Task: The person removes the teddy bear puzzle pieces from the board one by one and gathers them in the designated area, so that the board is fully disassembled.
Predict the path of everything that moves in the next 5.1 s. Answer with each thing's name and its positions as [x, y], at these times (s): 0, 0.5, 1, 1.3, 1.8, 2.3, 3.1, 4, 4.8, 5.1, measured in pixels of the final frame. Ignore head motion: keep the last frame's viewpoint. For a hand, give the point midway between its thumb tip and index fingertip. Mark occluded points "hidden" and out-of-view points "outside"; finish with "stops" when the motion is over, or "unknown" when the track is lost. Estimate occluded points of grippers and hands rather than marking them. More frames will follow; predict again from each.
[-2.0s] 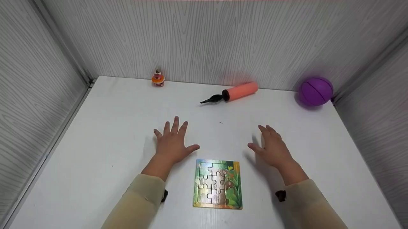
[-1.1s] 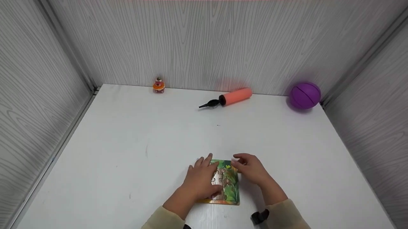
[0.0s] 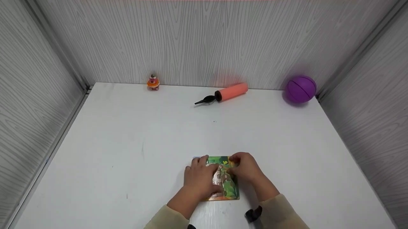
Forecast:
green puzzle piece with yellow butterfly: [227, 165] [227, 165] [226, 164] [226, 164] [226, 164] [226, 164] [229, 161] [251, 156] stops
right hand: [226, 163] [226, 162] [227, 159] [227, 158] [226, 159] [227, 162] [231, 158] [251, 153] stops

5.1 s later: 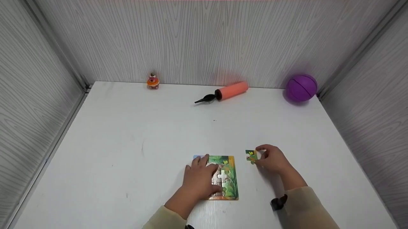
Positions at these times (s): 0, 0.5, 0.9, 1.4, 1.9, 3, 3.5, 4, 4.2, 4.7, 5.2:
left hand: [218, 173] [218, 173] [210, 170] [207, 177] stops
right hand: [253, 152] [254, 151] [255, 151] [237, 152] [217, 165] [219, 166] [218, 165] [219, 164] [217, 161] stops

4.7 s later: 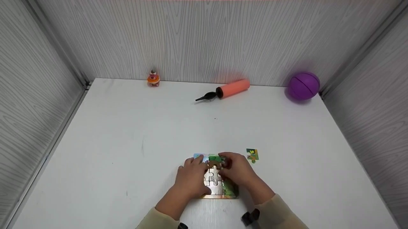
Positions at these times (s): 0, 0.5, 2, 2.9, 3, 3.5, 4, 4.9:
green and brown puzzle piece with bear head: [215, 161] [215, 160] [262, 147] [273, 150] stops
right hand: [216, 159] [216, 158] [263, 145] [275, 148] [275, 149] [273, 150] [274, 151] [255, 141]

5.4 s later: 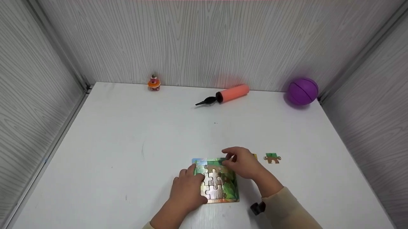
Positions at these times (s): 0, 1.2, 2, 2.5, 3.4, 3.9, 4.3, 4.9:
blue and green corner puzzle piece: [201, 167] [201, 167] [201, 167] [201, 167] [201, 166] [202, 166] [204, 166] [228, 161]
right hand: [220, 154] [204, 163] [203, 164] [204, 161] [202, 162] [204, 162] [206, 162] [230, 157]

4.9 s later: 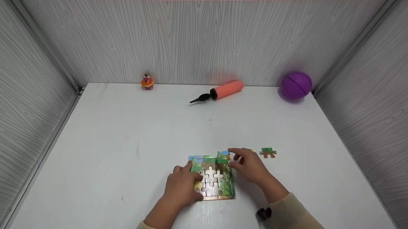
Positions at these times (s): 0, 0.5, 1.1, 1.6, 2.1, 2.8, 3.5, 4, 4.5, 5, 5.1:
blue and green corner puzzle piece: [223, 157] [258, 145] [285, 143] [287, 151] stops
right hand: [225, 154] [260, 142] [286, 141] [288, 147] [288, 148] [289, 147] [242, 156] [222, 170] [223, 175] stops

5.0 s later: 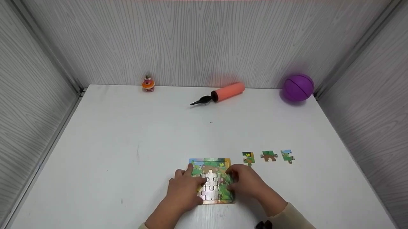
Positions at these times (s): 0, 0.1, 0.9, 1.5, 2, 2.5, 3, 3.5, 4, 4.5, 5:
brown and leafy green edge puzzle piece: [223, 179] [223, 179] [224, 179] [224, 179] [224, 179] [223, 179] [224, 177] [242, 172] [277, 156] [300, 150] [306, 152]
right hand: [223, 178] [223, 178] [225, 177] [224, 178] [224, 178] [224, 177] [226, 175] [244, 168] [278, 154] [300, 146] [306, 148]

